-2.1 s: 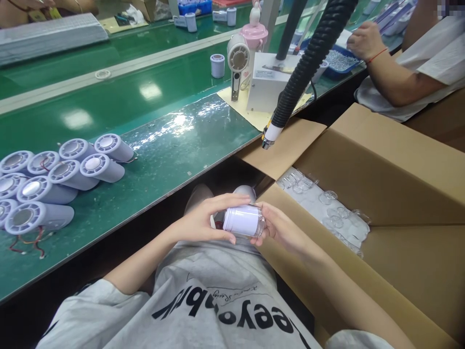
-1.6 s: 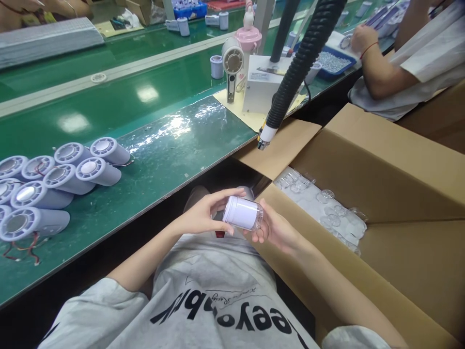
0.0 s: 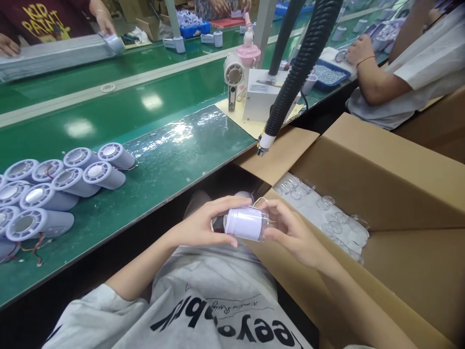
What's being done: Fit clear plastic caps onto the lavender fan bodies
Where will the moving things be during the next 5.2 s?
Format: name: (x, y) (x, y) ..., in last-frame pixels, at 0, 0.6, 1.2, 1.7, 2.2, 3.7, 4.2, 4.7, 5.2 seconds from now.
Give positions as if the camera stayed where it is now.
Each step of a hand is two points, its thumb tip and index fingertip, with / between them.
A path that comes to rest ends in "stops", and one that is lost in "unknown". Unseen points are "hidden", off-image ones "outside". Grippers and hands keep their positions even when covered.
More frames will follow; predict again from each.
lavender fan body: (243, 224) (240, 228) (239, 224) (243, 226) (241, 223) (131, 88) (128, 105) stops
clear plastic cap: (257, 225) (252, 229) (246, 226) (247, 226) (245, 222) (132, 95) (129, 107) stops
lavender fan body: (116, 156) (116, 156) (116, 156) (116, 156) (116, 156) (116, 156) (111, 157) (144, 154) (220, 218)
clear plastic cap: hidden hidden hidden hidden hidden hidden hidden (294, 197) (240, 205)
left hand: (238, 251)/(254, 203) (234, 256)/(250, 206) (237, 237)/(245, 204) (235, 243)/(244, 200) (243, 225)/(244, 214) (147, 91)/(132, 92) (122, 160)/(123, 149) (132, 130)/(158, 156) (225, 196)/(233, 201)
right hand: (260, 226)/(256, 213) (256, 205)/(246, 228) (255, 239)/(247, 220) (253, 241)/(246, 217) (248, 239)/(243, 214) (280, 178)/(279, 177) unknown

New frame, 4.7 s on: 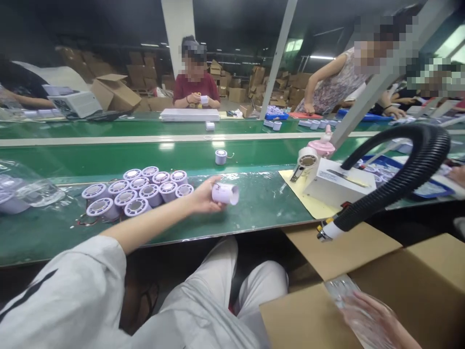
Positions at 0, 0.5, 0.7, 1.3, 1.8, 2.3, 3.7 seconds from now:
lavender fan body: (225, 194) (267, 285) (269, 293) (272, 286) (280, 288) (280, 298) (280, 311)
clear plastic cap: (360, 315) (286, 282) (289, 282) (285, 288) (289, 293) (288, 310) (288, 323)
left hand: (225, 175)/(229, 196) (278, 263)/(280, 272) (282, 286)/(281, 294) (277, 318)/(281, 278) (279, 310)/(287, 273) (277, 315)/(286, 277) (271, 347)/(294, 290)
right hand: (377, 306)/(347, 294) (299, 311)/(280, 283) (299, 301)/(280, 273) (290, 289)/(286, 305) (295, 311)/(292, 293) (287, 336)/(290, 299) (301, 302)/(293, 314)

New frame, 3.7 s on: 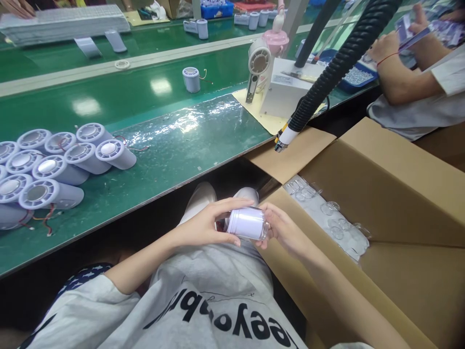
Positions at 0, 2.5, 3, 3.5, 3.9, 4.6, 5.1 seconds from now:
lavender fan body: (245, 223) hidden (219, 68) stops
clear plastic cap: (256, 225) hidden (219, 71) stops
lavender fan body: (116, 153) hidden (115, 155) (177, 172) (232, 210) (239, 208) (250, 192)
clear plastic cap: hidden hidden hidden (290, 215) (251, 198) (253, 210) (270, 198)
right hand: (262, 208)/(258, 219) (344, 247)/(347, 246) unknown

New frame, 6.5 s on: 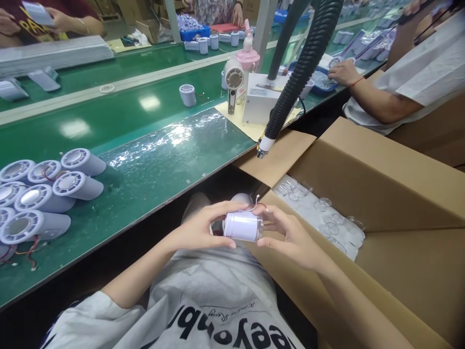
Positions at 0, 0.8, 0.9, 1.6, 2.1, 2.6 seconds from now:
lavender fan body: (241, 226) (237, 229) (237, 230) (259, 167) (244, 188) (241, 225)
clear plastic cap: (254, 228) (250, 230) (249, 231) (260, 175) (253, 193) (254, 227)
left hand: (238, 253)/(252, 206) (233, 256)/(246, 209) (233, 256)/(245, 208) (264, 162)/(265, 158) (241, 198)/(246, 171) (236, 250)/(252, 202)
right hand: (255, 240)/(251, 215) (253, 217)/(244, 225) (254, 214)/(244, 228) (266, 167)/(251, 170) (254, 192)/(253, 184) (255, 242)/(253, 217)

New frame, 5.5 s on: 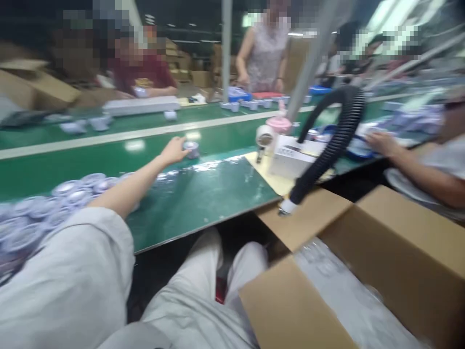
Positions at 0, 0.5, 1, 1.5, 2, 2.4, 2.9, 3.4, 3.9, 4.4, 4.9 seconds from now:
lavender fan body: hidden (106, 208) (175, 236) (224, 283) (232, 279) (232, 281) (234, 291) (235, 293) (236, 293) (236, 290) (238, 296)
clear plastic cap: hidden hidden (267, 279) (249, 263) (247, 281) (247, 286) (252, 295) (251, 297) (252, 297) (244, 294) (245, 300)
left hand: (187, 151)/(184, 146) (138, 201)/(116, 203) (185, 229)/(186, 226) (236, 274)/(238, 277) (233, 303)/(244, 259) (230, 306)/(244, 257) (227, 325)/(247, 266) (226, 329)/(247, 270) (227, 329)/(246, 274) (229, 312)/(244, 261) (224, 322)/(245, 265)

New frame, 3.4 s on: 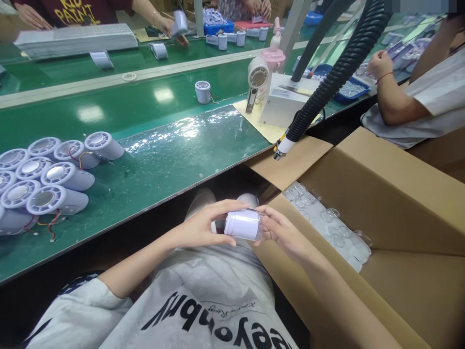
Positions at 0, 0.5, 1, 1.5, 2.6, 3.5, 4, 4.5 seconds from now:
lavender fan body: (242, 224) (242, 224) (242, 222) (244, 227) (245, 230) (162, 83) (150, 93) (150, 93)
clear plastic cap: (254, 226) (254, 226) (249, 224) (249, 229) (250, 232) (163, 87) (152, 97) (152, 97)
lavender fan body: (104, 144) (104, 144) (104, 144) (104, 144) (104, 144) (104, 144) (104, 144) (162, 155)
left hand: (237, 249)/(250, 206) (238, 249)/(250, 208) (239, 237)/(246, 200) (235, 245)/(246, 204) (234, 243)/(245, 207) (178, 91)/(162, 85) unknown
right hand: (259, 216)/(252, 217) (256, 205)/(242, 231) (251, 242)/(246, 212) (251, 246)/(244, 214) (251, 249)/(247, 216) unknown

